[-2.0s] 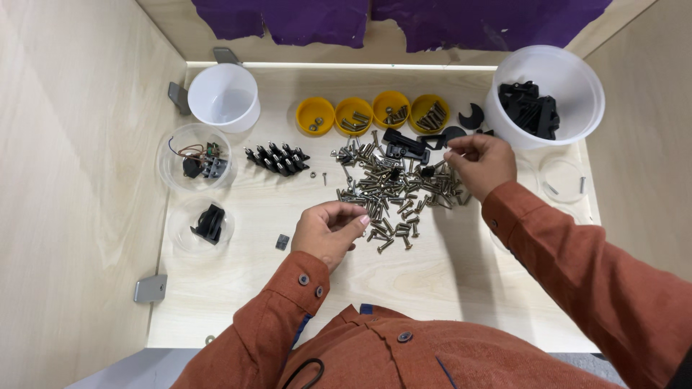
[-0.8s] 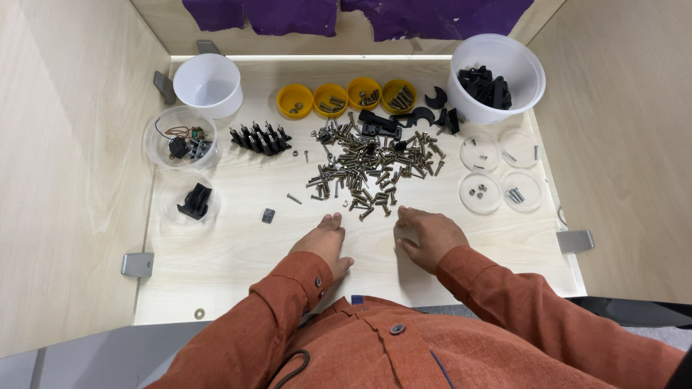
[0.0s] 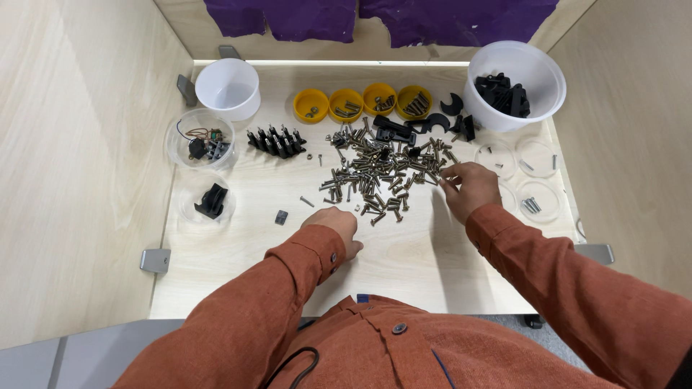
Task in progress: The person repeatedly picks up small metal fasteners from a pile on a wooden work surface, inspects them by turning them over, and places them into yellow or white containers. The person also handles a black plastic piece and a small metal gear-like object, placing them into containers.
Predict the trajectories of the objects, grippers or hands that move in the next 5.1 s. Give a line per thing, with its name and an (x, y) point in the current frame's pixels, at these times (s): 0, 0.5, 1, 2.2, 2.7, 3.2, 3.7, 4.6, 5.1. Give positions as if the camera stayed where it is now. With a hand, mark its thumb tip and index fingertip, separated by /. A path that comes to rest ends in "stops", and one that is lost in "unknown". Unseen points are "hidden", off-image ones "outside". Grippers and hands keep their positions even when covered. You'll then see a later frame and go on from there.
short brass-coloured screw: hidden hidden (438, 164) (415, 177) (404, 185) (377, 176) (379, 173) (384, 164) (402, 158)
left hand: (359, 248)/(342, 244) (367, 257)/(345, 251) (366, 256)/(346, 251) (366, 262)/(350, 250) (368, 260)/(351, 247) (371, 183)/(379, 173) (373, 181)/(379, 168) (379, 169)/(381, 162) (399, 162)/(400, 155)
right hand: (442, 184)/(442, 178) (442, 172)/(434, 164) (442, 172)/(439, 163) (418, 183)/(416, 179) (407, 191)/(408, 187) (383, 179)/(383, 175) (385, 172)/(381, 169) (390, 167)/(384, 159) (408, 163)/(396, 145)

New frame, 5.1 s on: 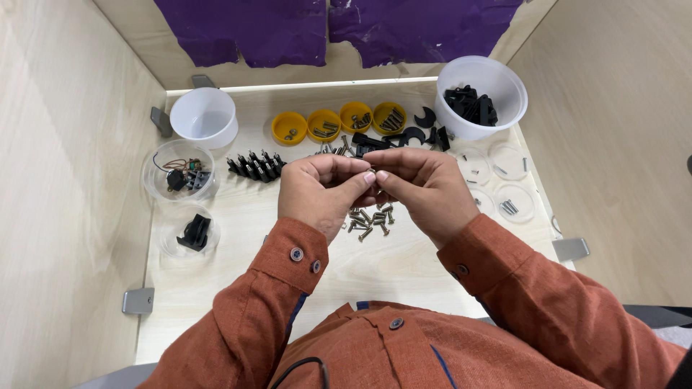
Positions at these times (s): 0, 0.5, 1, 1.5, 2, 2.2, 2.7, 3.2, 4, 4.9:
short brass-coloured screw: (373, 171) (368, 162) (363, 156) (359, 143) (351, 97) (347, 97) hidden hidden hidden hidden
left hand: (370, 175)/(371, 168) (361, 166)/(365, 158) (355, 159)/(358, 151) (342, 190)/(339, 187) (323, 220)/(333, 190) (323, 219)/(333, 189) (323, 224)/(332, 189) (338, 230)/(325, 186) (343, 231)/(325, 194) (330, 265)/(317, 213)
right hand: (379, 175)/(366, 158) (374, 170)/(360, 154) (370, 164)/(362, 156) (364, 150)/(362, 144) (354, 101)/(358, 101) (351, 100)/(355, 99) (360, 127)/(361, 127) (386, 224)/(383, 215) (404, 256)/(399, 236) (387, 238)/(382, 216)

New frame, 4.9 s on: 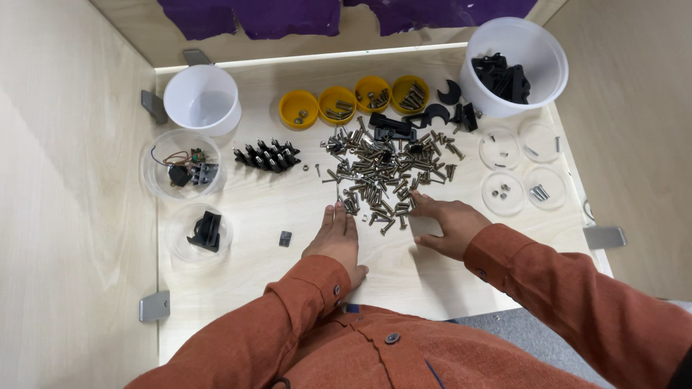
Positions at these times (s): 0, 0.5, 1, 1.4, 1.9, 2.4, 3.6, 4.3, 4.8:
long brass-coloured screw: hidden hidden hidden hidden hidden (424, 179) (448, 177) (457, 191) (462, 194)
left hand: (363, 270)/(346, 215) (367, 264)/(352, 217) (369, 263)/(354, 218) (367, 265)/(352, 219) (367, 270)/(354, 220) (368, 271)/(355, 221) (441, 192)/(440, 181) (452, 205)/(444, 182) (485, 217)/(460, 181)
right hand: (421, 240)/(414, 216) (422, 241)/(411, 215) (422, 241)/(412, 213) (418, 239)/(409, 213) (434, 182)/(433, 177) (422, 190)/(419, 183) (452, 180)/(439, 179) (464, 195)/(452, 184) (463, 197)/(454, 182)

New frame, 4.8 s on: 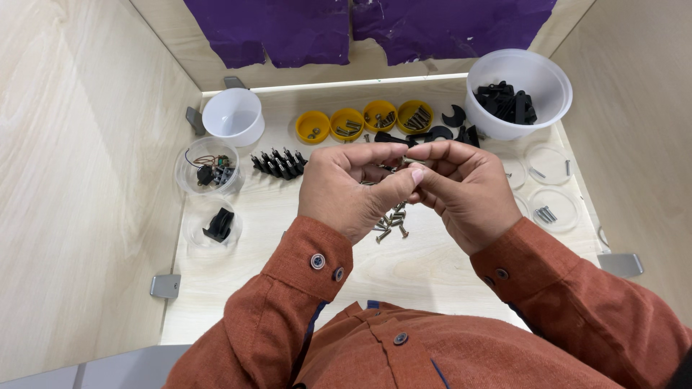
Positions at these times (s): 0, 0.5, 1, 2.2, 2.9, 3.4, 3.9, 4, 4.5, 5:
long brass-coloured screw: (412, 163) (407, 159) (404, 149) (384, 175) (401, 161) (414, 157) (423, 158) (426, 158) (426, 159) (419, 155)
left hand: (421, 175)/(409, 150) (408, 165)/(406, 149) (403, 152)/(407, 141) (380, 178)/(379, 169) (396, 166)/(405, 156) (409, 164)/(419, 153) (418, 172)/(425, 161) (420, 173)/(427, 163) (420, 173)/(429, 160) (412, 163)/(418, 150)
right hand: (416, 169)/(410, 156) (413, 167)/(404, 157) (409, 162)/(400, 153) (397, 183)/(390, 173) (411, 168)/(405, 151) (423, 163)/(420, 146) (435, 162)/(439, 150) (437, 161)/(441, 148) (435, 163)/(441, 150) (433, 159)/(436, 147)

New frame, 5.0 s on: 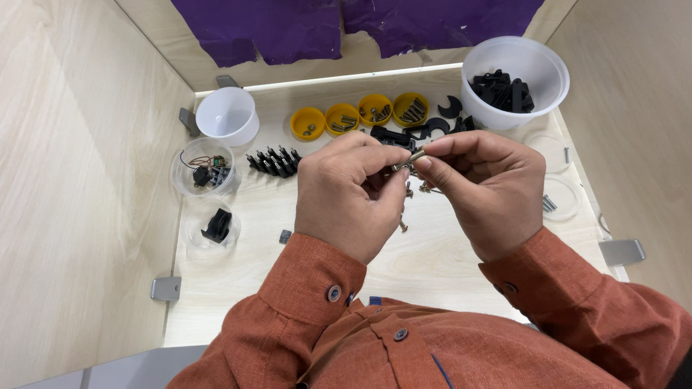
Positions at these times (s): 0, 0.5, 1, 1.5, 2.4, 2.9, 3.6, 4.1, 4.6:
long brass-coloured screw: (410, 160) (405, 157) (402, 157) (380, 183) (404, 116) (411, 106) hidden hidden hidden
left hand: (402, 169)/(408, 156) (406, 164)/(400, 148) (394, 161)/(393, 146) (376, 188)/(378, 174) (348, 251)/(338, 220) (348, 254)/(339, 218) (348, 257)/(338, 218) (342, 266)/(340, 217) (337, 271)/(343, 214)
right hand: (423, 164)/(426, 151) (419, 164)/(417, 151) (418, 162)/(417, 151) (393, 187)/(387, 177) (410, 120)/(410, 117) (414, 107)/(417, 107) (412, 146)/(407, 137) (401, 231)/(397, 218) (396, 254)/(386, 217)

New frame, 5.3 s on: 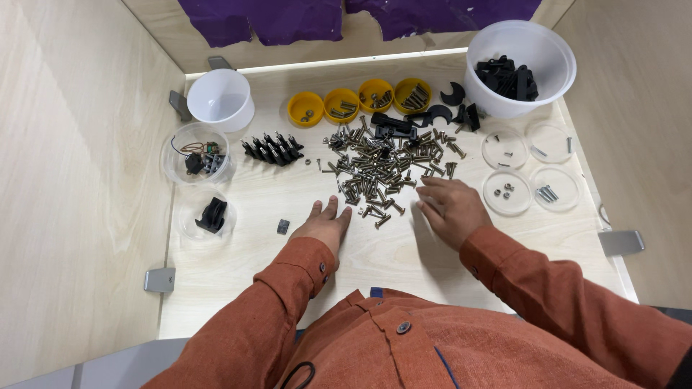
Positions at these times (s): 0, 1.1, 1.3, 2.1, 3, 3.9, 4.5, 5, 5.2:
brass-coloured screw: hidden (414, 157) (411, 152) (387, 159) (401, 180) (406, 189) (403, 190) (405, 180) (393, 182)
left hand: (316, 252)/(349, 208) (340, 262)/(343, 207) (344, 259)/(342, 207) (377, 156)/(380, 154) (397, 184)/(398, 176) (396, 190)/(394, 180) (400, 195)/(401, 187) (402, 191)/(403, 182) (392, 186)/(393, 175)
right hand: (418, 203)/(419, 195) (415, 163)/(413, 155) (413, 158)/(413, 152) (398, 173)/(393, 160) (409, 188)/(401, 178) (414, 196)/(406, 188) (409, 192)/(404, 203) (413, 180)/(404, 204) (404, 193)/(399, 197)

